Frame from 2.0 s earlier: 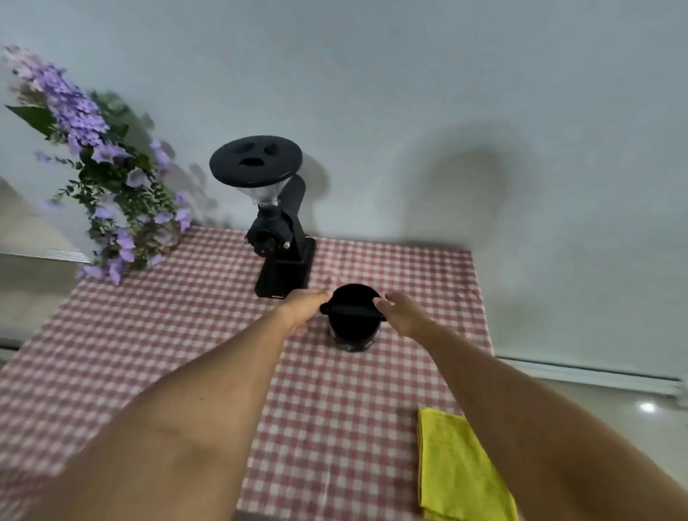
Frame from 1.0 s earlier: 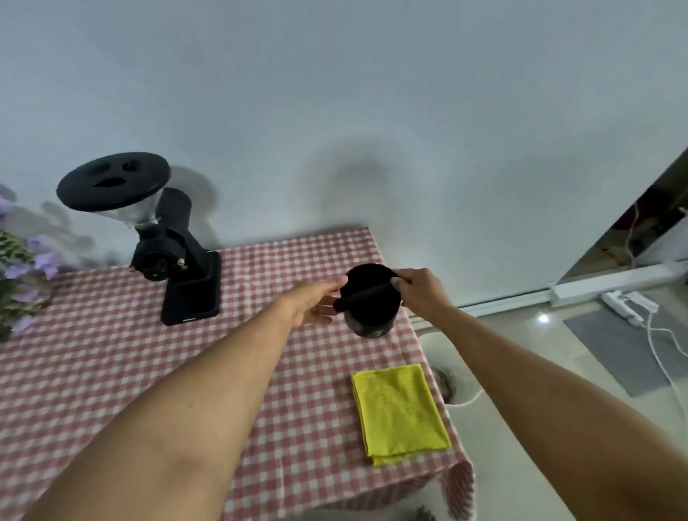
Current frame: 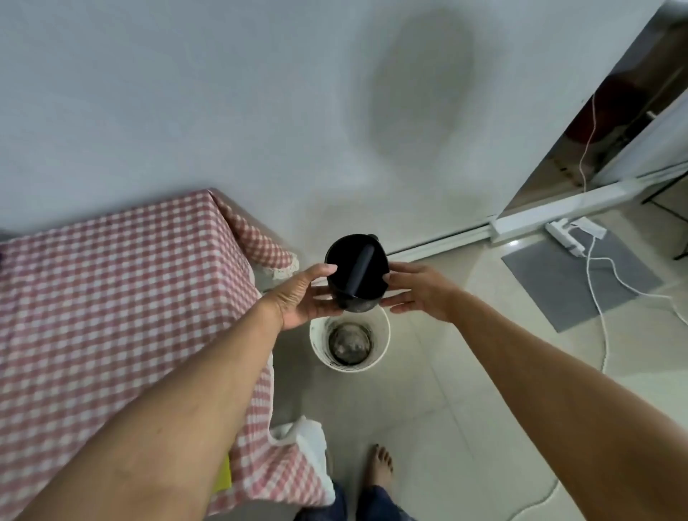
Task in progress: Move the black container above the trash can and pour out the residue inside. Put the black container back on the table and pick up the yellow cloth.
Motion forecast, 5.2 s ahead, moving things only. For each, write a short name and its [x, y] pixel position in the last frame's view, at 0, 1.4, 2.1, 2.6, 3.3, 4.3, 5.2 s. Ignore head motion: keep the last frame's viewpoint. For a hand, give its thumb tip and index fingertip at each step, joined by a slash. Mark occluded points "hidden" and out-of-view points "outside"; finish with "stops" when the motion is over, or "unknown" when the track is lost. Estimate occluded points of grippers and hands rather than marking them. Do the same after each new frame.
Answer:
black container with crossbar: [357, 273] [350, 328] [352, 326] [347, 316] [349, 311] [244, 286] outside
left hand: [340, 272]/[343, 273] [355, 330]/[339, 314] [357, 345]/[349, 315] [350, 343]/[355, 314] [341, 307]/[340, 311] [210, 281]/[218, 283] outside
right hand: [383, 279]/[376, 269] [381, 335]/[388, 317] [386, 341]/[390, 319] [384, 341]/[389, 319] [369, 308]/[375, 297] [269, 260]/[270, 250] outside

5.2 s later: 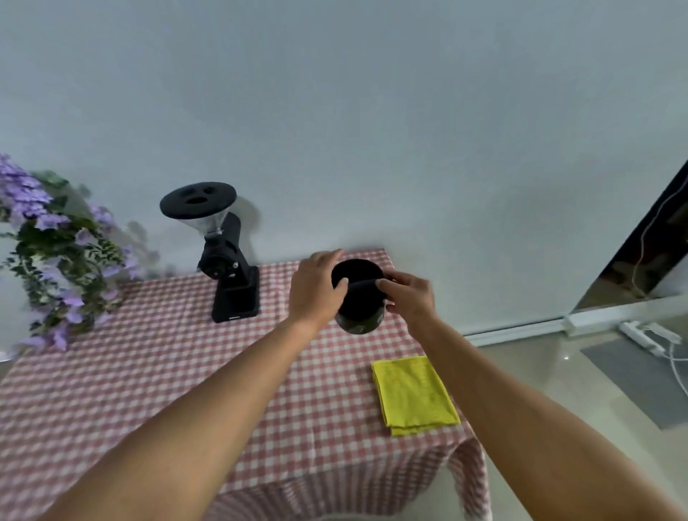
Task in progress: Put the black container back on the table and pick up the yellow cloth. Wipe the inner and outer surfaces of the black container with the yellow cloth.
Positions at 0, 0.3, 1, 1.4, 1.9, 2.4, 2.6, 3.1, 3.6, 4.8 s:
black container with crossbar: [359, 294] [373, 309] [368, 327] [359, 339] [361, 343] [362, 329] [362, 325] [367, 319] [370, 316] [380, 288]
yellow cloth: [415, 394] [415, 394] [415, 394] [410, 397] [403, 342] [380, 309] [374, 313] [378, 307] [382, 298] [389, 281]
left hand: [345, 281]/[343, 252] [369, 305]/[367, 287] [358, 322]/[351, 315] [347, 331]/[336, 322] [347, 333]/[342, 320] [363, 316]/[358, 304] [361, 310]/[355, 300] [363, 307]/[359, 292] [360, 301]/[358, 294] [390, 284]/[387, 276]
right hand: [378, 285]/[377, 279] [382, 292]/[383, 286] [421, 358]/[429, 362] [422, 372]/[425, 370] [413, 321]/[410, 316] [381, 312]/[378, 295] [375, 319]/[371, 299] [385, 304]/[378, 292] [392, 289]/[386, 278] [399, 279]/[396, 268]

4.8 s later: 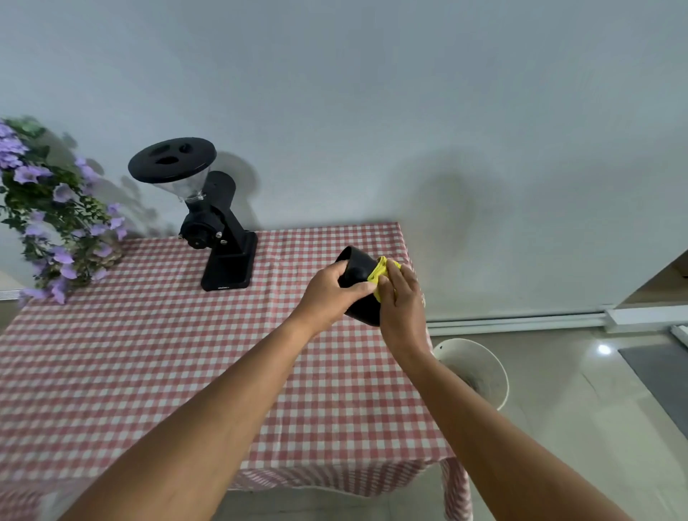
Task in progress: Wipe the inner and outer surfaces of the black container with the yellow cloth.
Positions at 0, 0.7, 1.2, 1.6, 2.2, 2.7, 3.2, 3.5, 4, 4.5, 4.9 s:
black container with crossbar: [361, 286] [363, 278] [361, 284] [373, 272] [374, 268] [377, 271] [362, 277] [356, 275] [354, 271] [362, 278] [363, 280]
yellow cloth: [381, 273] [372, 253] [359, 250] [402, 287] [391, 241] [392, 235] [375, 253] [375, 245] [374, 248] [384, 254] [387, 252]
left hand: [373, 283]/[373, 271] [361, 278]/[362, 261] [365, 280]/[367, 268] [371, 285]/[367, 247] [374, 283]/[379, 256] [372, 284]/[381, 254] [358, 265]/[355, 235] [351, 265]/[348, 234] [345, 256]/[337, 230] [348, 268]/[353, 240] [345, 267]/[352, 240]
right hand: [387, 276]/[389, 260] [381, 246]/[373, 237] [365, 249]/[358, 230] [395, 242]/[381, 253] [403, 239]/[382, 236] [400, 227]/[380, 230] [387, 264]/[378, 234] [373, 258]/[368, 225] [382, 252]/[377, 225] [382, 238]/[364, 237] [385, 265]/[379, 251]

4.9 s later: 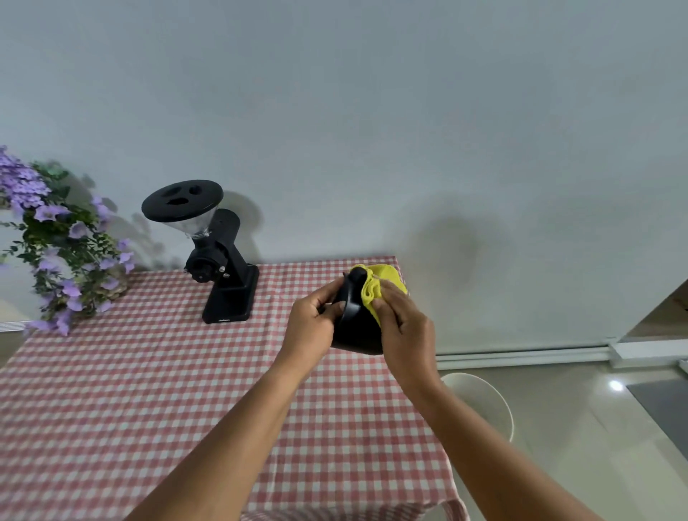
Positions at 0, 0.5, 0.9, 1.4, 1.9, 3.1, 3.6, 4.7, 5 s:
black container with crossbar: [357, 314] [364, 324] [372, 327] [367, 323] [368, 319] [370, 299] [370, 301] [362, 307] [350, 307]
yellow cloth: [380, 288] [372, 279] [382, 291] [379, 281] [394, 306] [409, 324] [405, 304] [393, 307] [383, 300]
left hand: [340, 301]/[347, 276] [350, 305]/[363, 280] [361, 317]/[374, 289] [352, 313]/[357, 285] [349, 309]/[359, 280] [358, 325]/[378, 301] [362, 300]/[353, 260] [354, 302]/[360, 268] [341, 300]/[347, 266]
right hand: [378, 300]/[372, 286] [371, 285]/[363, 271] [381, 275]/[377, 281] [392, 281]/[372, 287] [389, 279]/[375, 289] [394, 261]/[384, 269] [393, 284]/[399, 269] [404, 269]/[375, 281] [380, 296]/[372, 270]

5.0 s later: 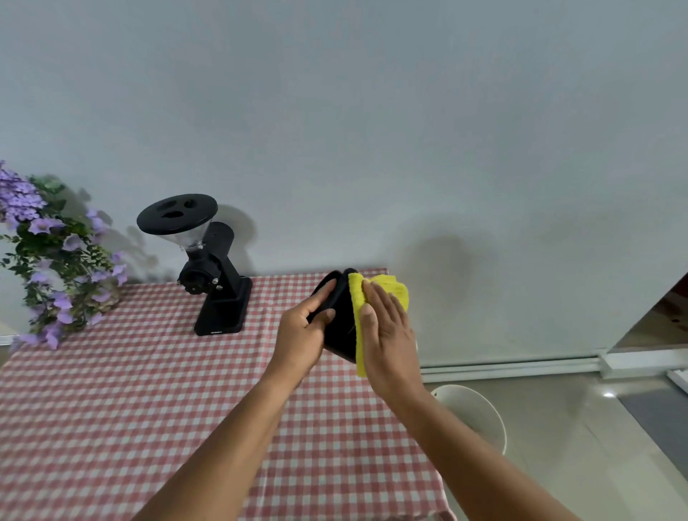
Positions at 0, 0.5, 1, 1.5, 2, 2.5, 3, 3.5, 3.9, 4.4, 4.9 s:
black container with crossbar: [340, 317] [358, 327] [360, 325] [367, 328] [359, 317] [361, 318] [365, 320] [357, 316] [350, 298] [348, 300] [354, 305]
yellow cloth: [371, 309] [376, 294] [385, 311] [401, 317] [396, 332] [399, 318] [399, 357] [389, 341] [380, 337] [380, 302] [383, 301]
left hand: [331, 310]/[336, 277] [339, 315]/[348, 282] [343, 314]/[353, 283] [355, 320]/[368, 291] [346, 313]/[356, 281] [350, 286]/[328, 254] [356, 307]/[344, 283] [352, 302]/[343, 282] [348, 293]/[337, 262] [340, 298]/[337, 263] [357, 280]/[324, 261]
right hand: [367, 305]/[360, 280] [382, 280]/[368, 271] [387, 273]/[371, 267] [379, 277]/[377, 282] [399, 267]/[363, 276] [388, 314]/[374, 290] [389, 298]/[381, 304] [390, 301]/[374, 285] [378, 298]/[383, 320] [382, 276]/[382, 282] [384, 282]/[385, 285]

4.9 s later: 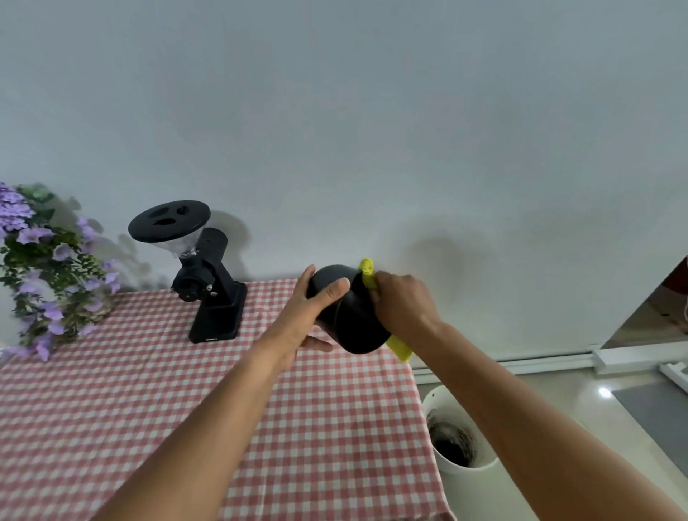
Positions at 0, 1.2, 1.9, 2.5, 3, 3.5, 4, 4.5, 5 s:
black container with crossbar: [349, 309] [315, 313] [320, 288] [327, 293] [322, 279] [328, 283] [323, 300] [326, 331] [318, 296]
yellow cloth: [378, 304] [348, 304] [357, 318] [376, 292] [338, 340] [369, 279] [361, 337] [335, 295] [364, 308]
left hand: [352, 284]/[319, 266] [320, 293]/[309, 298] [323, 280]/[294, 277] [322, 280]/[300, 282] [313, 275]/[289, 264] [313, 288]/[314, 269] [323, 295]/[304, 278] [329, 305]/[321, 318] [308, 286]/[306, 296]
right hand: [379, 285]/[380, 288] [353, 329]/[324, 313] [356, 286]/[350, 294] [372, 271]/[365, 275] [343, 314]/[337, 325] [370, 258]/[363, 240] [362, 312]/[357, 320] [340, 289]/[328, 281] [373, 291]/[369, 304]

